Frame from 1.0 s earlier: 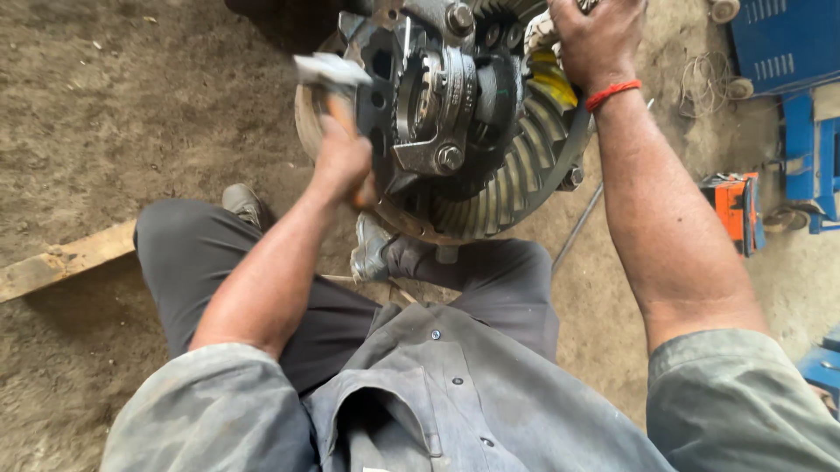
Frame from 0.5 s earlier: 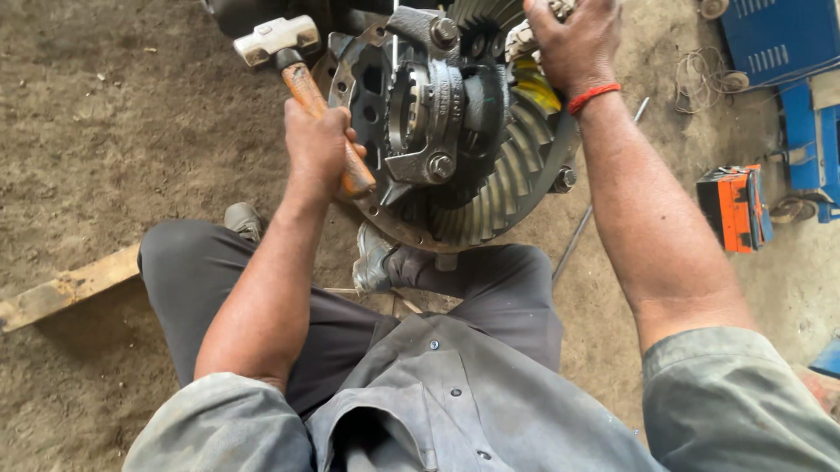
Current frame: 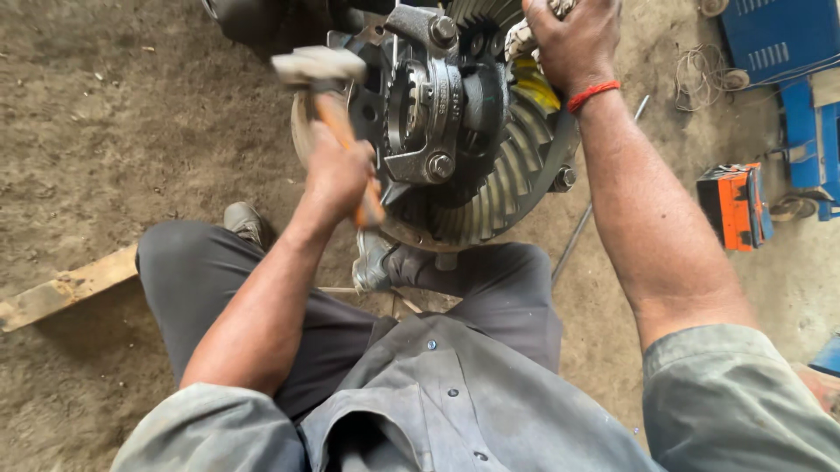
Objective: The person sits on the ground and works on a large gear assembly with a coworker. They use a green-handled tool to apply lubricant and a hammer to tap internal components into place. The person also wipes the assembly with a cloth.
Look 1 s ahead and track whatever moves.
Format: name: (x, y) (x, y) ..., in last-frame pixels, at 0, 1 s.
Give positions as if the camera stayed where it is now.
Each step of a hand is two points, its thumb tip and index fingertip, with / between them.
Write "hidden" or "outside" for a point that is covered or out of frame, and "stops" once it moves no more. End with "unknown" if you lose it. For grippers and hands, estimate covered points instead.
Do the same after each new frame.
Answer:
hammer with orange wooden handle: (333, 115) (311, 111)
left hand: (370, 149)/(361, 143) (339, 140)/(324, 128)

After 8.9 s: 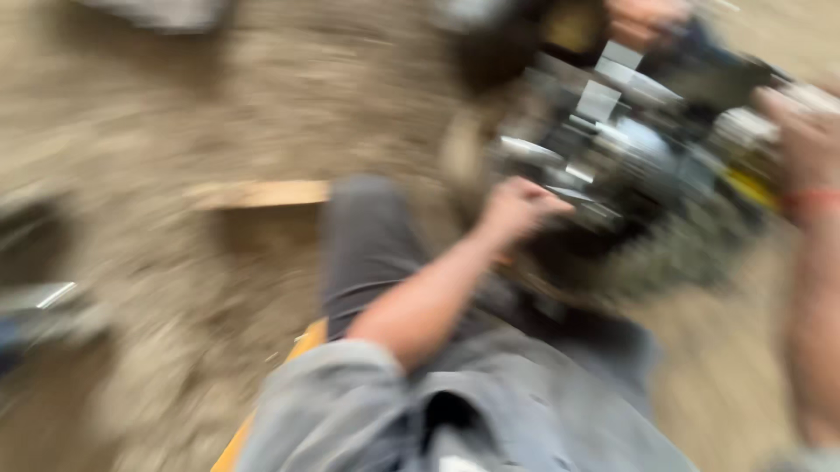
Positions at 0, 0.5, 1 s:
hammer with orange wooden handle: (522, 181) (529, 182) (539, 169)
left hand: (567, 205)/(556, 203) (566, 215)/(553, 212) (589, 220)/(583, 185)

